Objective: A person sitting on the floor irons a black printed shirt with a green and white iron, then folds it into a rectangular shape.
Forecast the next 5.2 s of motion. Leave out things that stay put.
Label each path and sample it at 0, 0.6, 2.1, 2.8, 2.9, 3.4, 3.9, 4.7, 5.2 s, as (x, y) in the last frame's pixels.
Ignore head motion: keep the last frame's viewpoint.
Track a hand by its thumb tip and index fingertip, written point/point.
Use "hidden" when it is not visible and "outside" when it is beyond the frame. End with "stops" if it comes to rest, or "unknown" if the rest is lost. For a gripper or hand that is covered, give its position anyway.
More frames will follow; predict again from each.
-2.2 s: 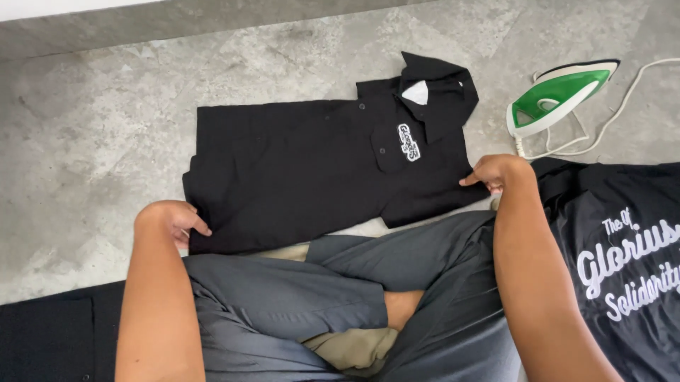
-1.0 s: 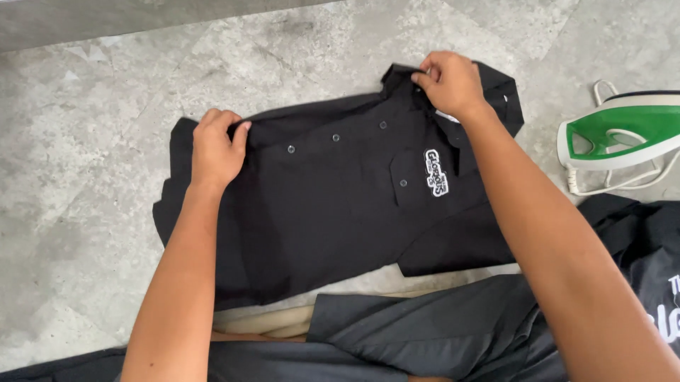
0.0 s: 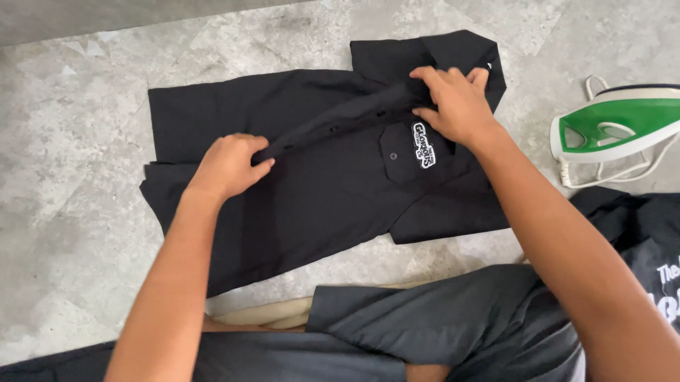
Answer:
black button-up shirt with chest patches: (324, 164) (341, 190) (361, 183) (359, 185) (363, 183) (367, 174) (358, 180) stops
left hand: (266, 164)/(264, 147) (255, 135)/(247, 115) (389, 43)/(392, 41) (384, 41)/(385, 38) (385, 24)/(386, 10) (401, 39)/(412, 26) (387, 98)/(393, 93) (375, 85)/(371, 83) (369, 59)/(353, 54)
right hand: (419, 111)/(415, 76) (458, 77)/(461, 92) (482, 70)/(477, 40) (480, 67)/(471, 44) (483, 59)/(479, 27) (502, 33)/(492, 38) (472, 68)/(478, 77) (482, 63)/(484, 43) (481, 77)/(480, 60)

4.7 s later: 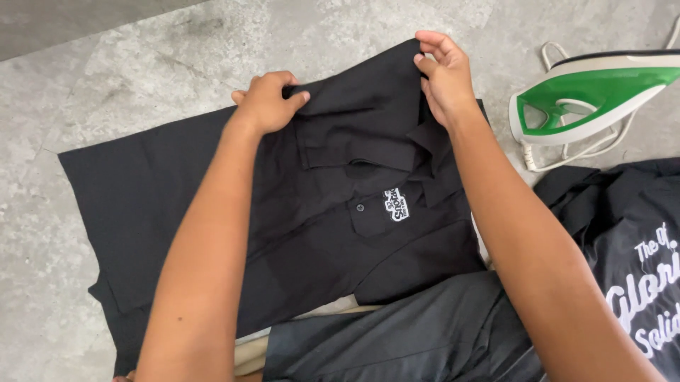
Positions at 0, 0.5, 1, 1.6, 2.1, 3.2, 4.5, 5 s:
black button-up shirt with chest patches: (292, 212) (293, 210) (275, 215) (260, 201) (256, 176) (238, 155) (238, 177) (238, 170)
left hand: (302, 98)/(299, 96) (285, 74)/(267, 68) (168, 170)/(124, 152) (166, 180)/(116, 158) (166, 172)/(126, 155) (216, 213)/(175, 179) (289, 323)/(261, 254) (283, 298)/(260, 235)
right hand: (418, 62)/(417, 37) (421, 77)/(416, 57) (321, 141)/(329, 114) (317, 131)/(337, 104) (308, 121)/(317, 93) (297, 185)/(306, 142) (319, 291)/(307, 232) (319, 292)/(305, 232)

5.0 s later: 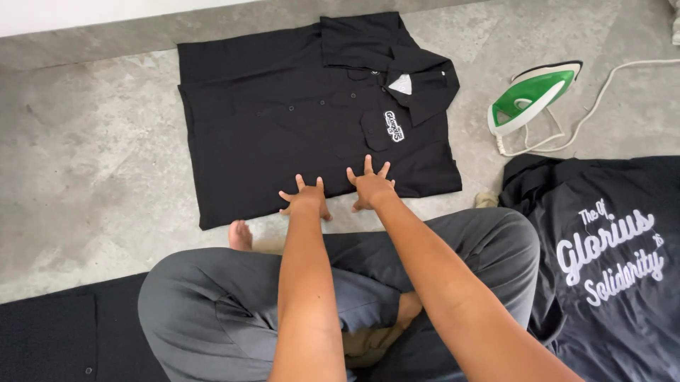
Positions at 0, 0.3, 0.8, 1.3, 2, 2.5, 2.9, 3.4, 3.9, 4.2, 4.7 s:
black button-up shirt with chest patches: (317, 122) (314, 120) (315, 117) (312, 112) (309, 107) (310, 105) (318, 111) (312, 112) (310, 116) stops
left hand: (327, 221)/(315, 180) (326, 215)/(315, 179) (330, 206)/(317, 179) (293, 152)/(271, 137) (298, 140)/(274, 127) (356, 156)/(347, 160) (375, 182)/(365, 178) (370, 160)/(362, 157) (380, 206)/(380, 189) (377, 178)/(371, 163) (381, 209)/(375, 159)
right hand: (354, 209)/(349, 171) (354, 207)/(349, 170) (355, 208)/(349, 169) (357, 148)/(367, 123) (376, 125)/(378, 110) (442, 179)/(446, 156) (448, 150)/(451, 147) (448, 148)/(454, 140) (459, 186)/(461, 170) (429, 155)/(435, 138) (409, 159)/(408, 137)

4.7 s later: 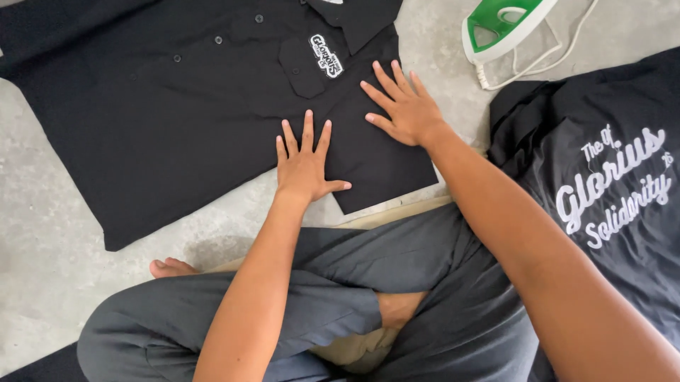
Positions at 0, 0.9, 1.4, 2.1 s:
black button-up shirt with chest patches: (215, 80) (221, 76) (229, 74) (226, 72)
left hand: (345, 188)/(326, 122) (356, 189)/(339, 125) (360, 194)/(337, 124) (359, 194)/(341, 129)
right hand: (371, 119)/(367, 84) (393, 95)/(408, 58) (381, 123)/(379, 83) (370, 125)/(375, 83)

